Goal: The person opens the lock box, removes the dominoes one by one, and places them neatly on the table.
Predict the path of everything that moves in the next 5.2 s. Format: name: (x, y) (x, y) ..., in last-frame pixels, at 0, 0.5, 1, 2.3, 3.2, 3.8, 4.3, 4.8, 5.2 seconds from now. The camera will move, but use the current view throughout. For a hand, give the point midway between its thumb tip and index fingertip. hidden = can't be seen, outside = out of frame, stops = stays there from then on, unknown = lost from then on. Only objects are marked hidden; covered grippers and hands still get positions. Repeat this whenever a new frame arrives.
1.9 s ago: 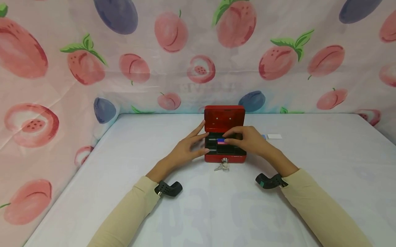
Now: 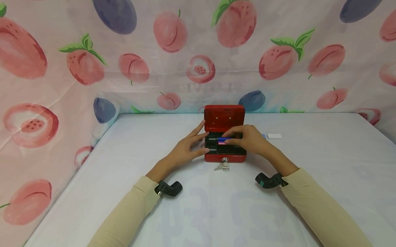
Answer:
blue domino: (224, 139) (224, 138) (225, 138) (226, 134) (248, 131) (268, 131) (275, 133) (279, 137) (279, 141)
right hand: (225, 141) (226, 139) (226, 138) (228, 132) (248, 130) (267, 129) (275, 132) (279, 136) (279, 139)

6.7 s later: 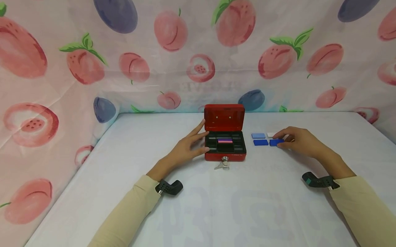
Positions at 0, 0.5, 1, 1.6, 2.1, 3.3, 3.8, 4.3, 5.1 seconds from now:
right hand: (277, 142) (277, 142) (278, 142) (278, 142) (278, 142) (276, 139) (267, 135) (252, 131) (237, 133)

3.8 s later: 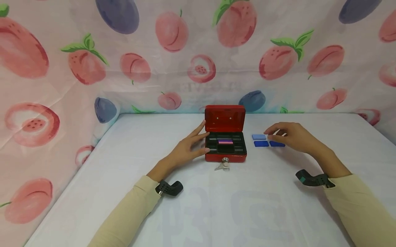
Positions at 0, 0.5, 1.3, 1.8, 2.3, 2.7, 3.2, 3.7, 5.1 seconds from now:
right hand: (267, 136) (253, 132) (238, 134) (235, 137) (229, 141) (225, 141) (224, 143) unknown

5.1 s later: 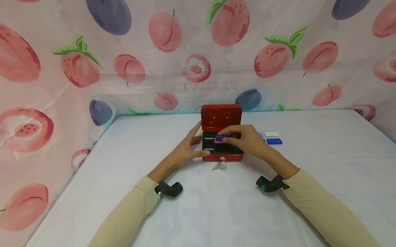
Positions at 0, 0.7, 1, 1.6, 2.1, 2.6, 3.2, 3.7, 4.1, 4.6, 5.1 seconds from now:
purple domino: (222, 138) (232, 132) (242, 131) (257, 141) (263, 147) (262, 150) stops
right hand: (222, 138) (232, 131) (241, 130) (259, 140) (262, 147) stops

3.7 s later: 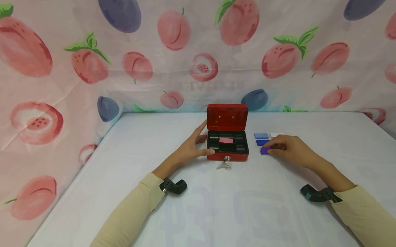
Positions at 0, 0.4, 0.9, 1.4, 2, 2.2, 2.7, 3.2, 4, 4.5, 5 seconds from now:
right hand: (266, 150) (266, 150) (267, 150) (267, 150) (267, 150) (267, 150) (266, 145) (242, 133) (228, 135) (225, 139) (224, 139)

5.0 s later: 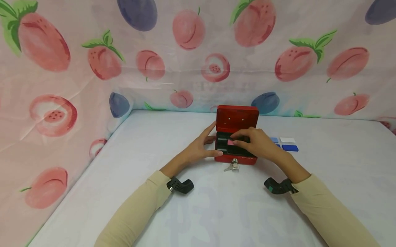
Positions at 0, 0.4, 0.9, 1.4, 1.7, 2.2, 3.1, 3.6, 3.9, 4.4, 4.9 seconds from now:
pink domino: (234, 143) (234, 143) (235, 144) (235, 144) (236, 144) (235, 144) (254, 137) (275, 142) (284, 142) (293, 149) (294, 154)
right hand: (233, 141) (233, 141) (234, 141) (234, 144) (234, 147) (234, 145) (252, 137) (273, 140) (282, 141) (291, 148) (293, 152)

